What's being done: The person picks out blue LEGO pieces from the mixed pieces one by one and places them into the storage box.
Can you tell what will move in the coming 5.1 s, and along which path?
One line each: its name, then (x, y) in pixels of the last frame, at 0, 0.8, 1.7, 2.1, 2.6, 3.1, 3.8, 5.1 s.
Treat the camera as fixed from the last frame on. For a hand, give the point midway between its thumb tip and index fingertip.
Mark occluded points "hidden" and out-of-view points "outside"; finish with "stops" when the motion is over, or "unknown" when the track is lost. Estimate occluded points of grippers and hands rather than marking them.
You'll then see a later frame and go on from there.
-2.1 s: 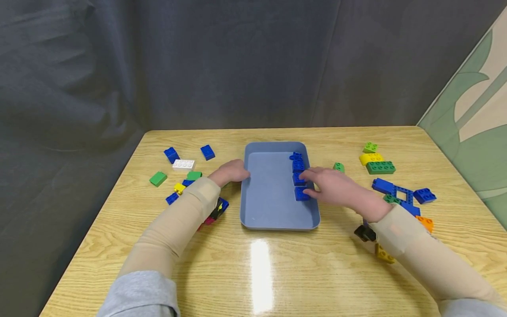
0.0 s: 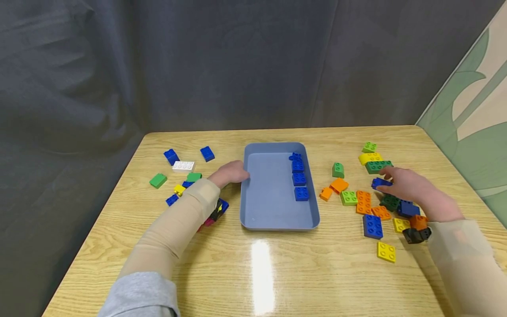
blue rectangular LEGO brick: (383, 184) (381, 183) (360, 173) (338, 175) (314, 186) (299, 201) (298, 205) (299, 206)
right hand: (385, 183) (384, 184) (362, 175) (340, 177) (316, 189) (302, 203) stops

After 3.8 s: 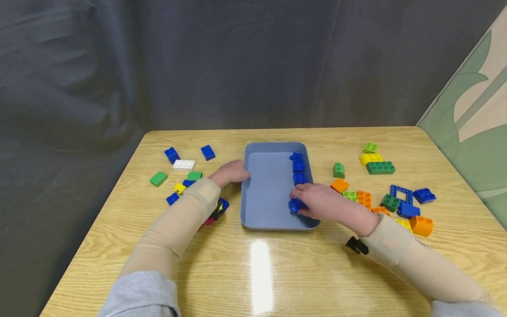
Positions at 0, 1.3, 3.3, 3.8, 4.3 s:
flat blue square LEGO plate: (424, 195) (424, 195) (424, 195) (419, 188) (416, 182)

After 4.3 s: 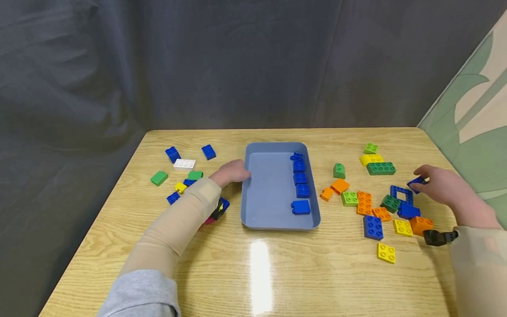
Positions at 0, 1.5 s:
flat blue square LEGO plate: (417, 183) (313, 148)
right hand: (420, 181) (315, 151)

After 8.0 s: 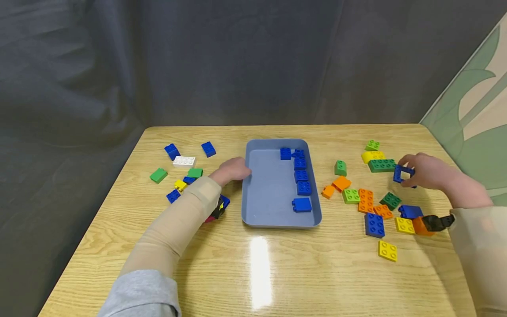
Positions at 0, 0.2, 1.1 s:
blue LEGO window frame: (405, 175) (399, 165) (330, 149)
right hand: (408, 177) (402, 167) (333, 151)

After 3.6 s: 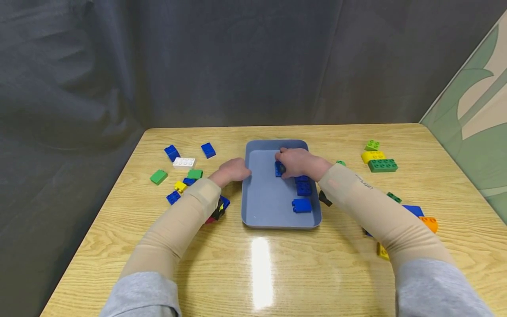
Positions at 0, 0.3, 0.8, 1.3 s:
right hand: (285, 170) (284, 170) (289, 167) (305, 161)

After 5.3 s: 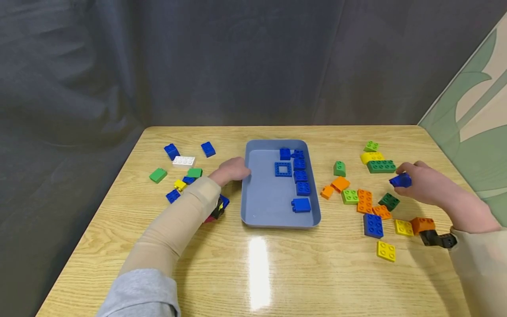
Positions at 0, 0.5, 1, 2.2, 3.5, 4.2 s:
blue rectangular LEGO brick: (401, 180) (362, 165) (328, 159) (287, 181) stops
right hand: (401, 183) (364, 168) (331, 162) (290, 183) (288, 185) (311, 175)

